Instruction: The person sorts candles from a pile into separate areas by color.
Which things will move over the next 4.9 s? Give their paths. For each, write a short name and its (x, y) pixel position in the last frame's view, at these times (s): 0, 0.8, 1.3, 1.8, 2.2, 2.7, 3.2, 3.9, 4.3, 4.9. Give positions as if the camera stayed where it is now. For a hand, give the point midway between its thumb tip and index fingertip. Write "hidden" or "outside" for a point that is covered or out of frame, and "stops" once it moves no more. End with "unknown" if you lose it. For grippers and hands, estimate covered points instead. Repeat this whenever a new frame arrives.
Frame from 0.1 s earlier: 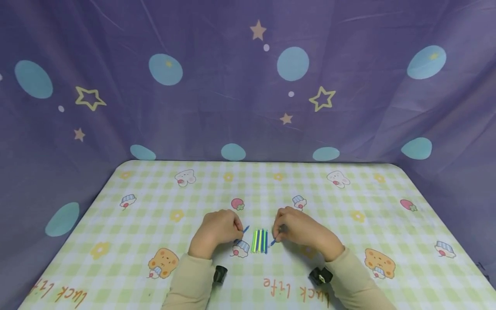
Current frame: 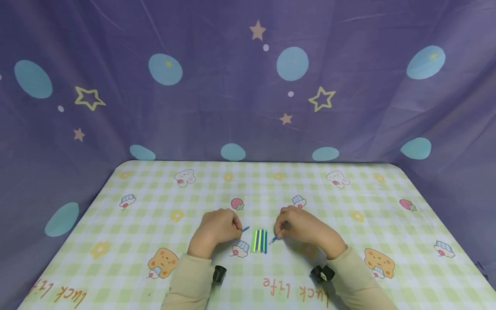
blue candle: (243, 230) (243, 234) (242, 222) (262, 210) (269, 203) (280, 199) (290, 201) stops
blue candle: (276, 238) (292, 203) stops
left hand: (234, 233) (234, 235) (235, 224) (254, 211) (261, 202) (273, 198) (281, 203) (284, 202) (282, 201) (278, 196)
right hand: (272, 237) (286, 203) (290, 205) (291, 203) (291, 207) (278, 231) (265, 243) stops

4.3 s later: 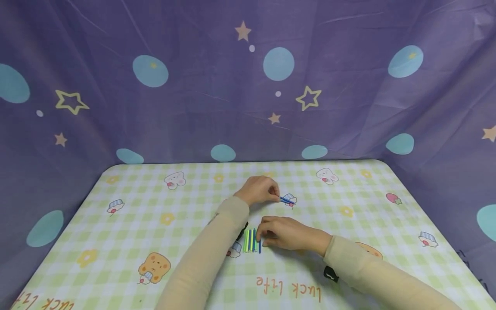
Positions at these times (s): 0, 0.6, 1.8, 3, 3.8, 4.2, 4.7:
blue candle: (260, 243) (262, 246) (279, 201) (283, 206) stops
left hand: (273, 200) (269, 195) (252, 214) (248, 239) (251, 241) (250, 241) (246, 244)
right hand: (255, 244) (257, 246) (273, 203) (278, 207) stops

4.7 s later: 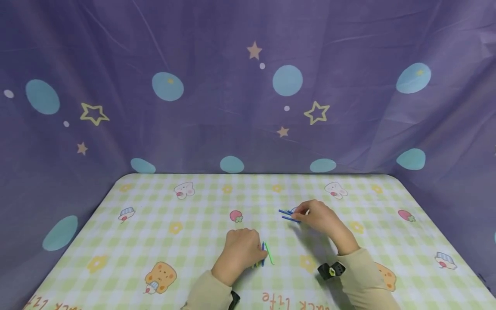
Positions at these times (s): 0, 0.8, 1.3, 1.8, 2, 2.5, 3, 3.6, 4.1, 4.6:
blue candle: (263, 254) (263, 247) (252, 233) (241, 224) (240, 225) (238, 224) (238, 223) (238, 223) (241, 220) (249, 218)
blue candle: (255, 254) (255, 254) (255, 254) (255, 254) (255, 254) (253, 254) (253, 254) (254, 249) (271, 225) (288, 217)
left hand: (253, 255) (249, 252) (244, 237) (234, 229) (231, 228) (229, 228) (229, 227) (229, 227) (233, 224) (241, 221)
right hand: (287, 216) (284, 218) (276, 222) (264, 232) (258, 237) (248, 248) (247, 250) (250, 248) (268, 226) (283, 219)

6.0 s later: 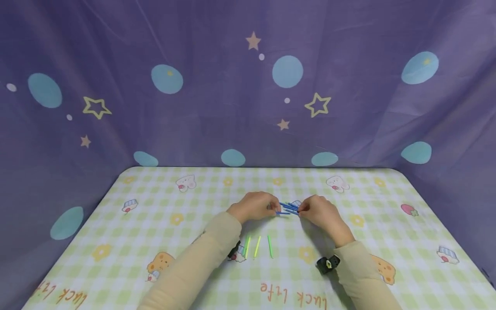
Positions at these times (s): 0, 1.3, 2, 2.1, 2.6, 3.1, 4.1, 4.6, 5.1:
green candle: (246, 246) (246, 246) (246, 246) (246, 246) (246, 246) (245, 246) (237, 230) (220, 218) (216, 218)
green candle: (270, 245) (270, 245) (270, 245) (270, 245) (270, 245) (269, 247) (271, 246) (271, 239) (270, 232)
left hand: (272, 213) (279, 206) (265, 207) (262, 209) (242, 226) (238, 238) (229, 231) (215, 217) (207, 221)
right hand: (294, 213) (289, 215) (283, 218) (282, 218) (271, 226) (264, 235) (265, 244) (269, 242) (268, 232)

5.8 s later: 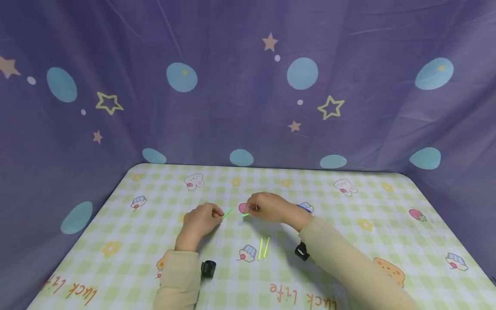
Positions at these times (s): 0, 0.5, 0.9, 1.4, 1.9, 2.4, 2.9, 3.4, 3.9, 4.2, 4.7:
green candle: (248, 214) (229, 215) stops
yellow candle: (260, 248) (260, 248) (260, 248) (260, 248) (260, 248) (260, 248) (260, 248) (259, 247) (261, 242) (259, 239) (256, 239)
yellow candle: (267, 247) (267, 247) (267, 247) (267, 247) (267, 247) (267, 247) (266, 246) (272, 246) (274, 237) (273, 226) (265, 205)
left hand: (217, 217) (216, 216) (215, 215) (214, 210) (218, 208) (233, 215) (251, 236) (254, 245) (253, 243) (247, 241) (246, 240)
right hand: (243, 214) (225, 213) (222, 212) (229, 209) (247, 221) (261, 238) (265, 241) (274, 241) (277, 232) (276, 221) (268, 205)

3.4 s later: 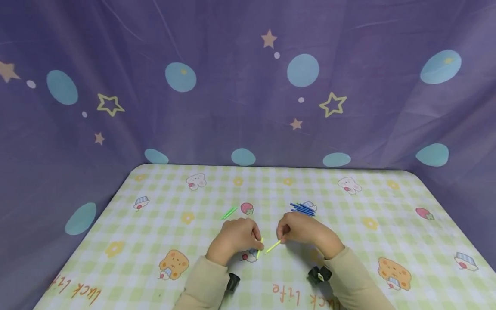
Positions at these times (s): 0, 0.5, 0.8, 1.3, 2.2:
yellow candle: (274, 246) (276, 237) (275, 226) (267, 205) (268, 205)
right hand: (276, 241) (279, 232) (277, 221) (270, 204) (271, 204)

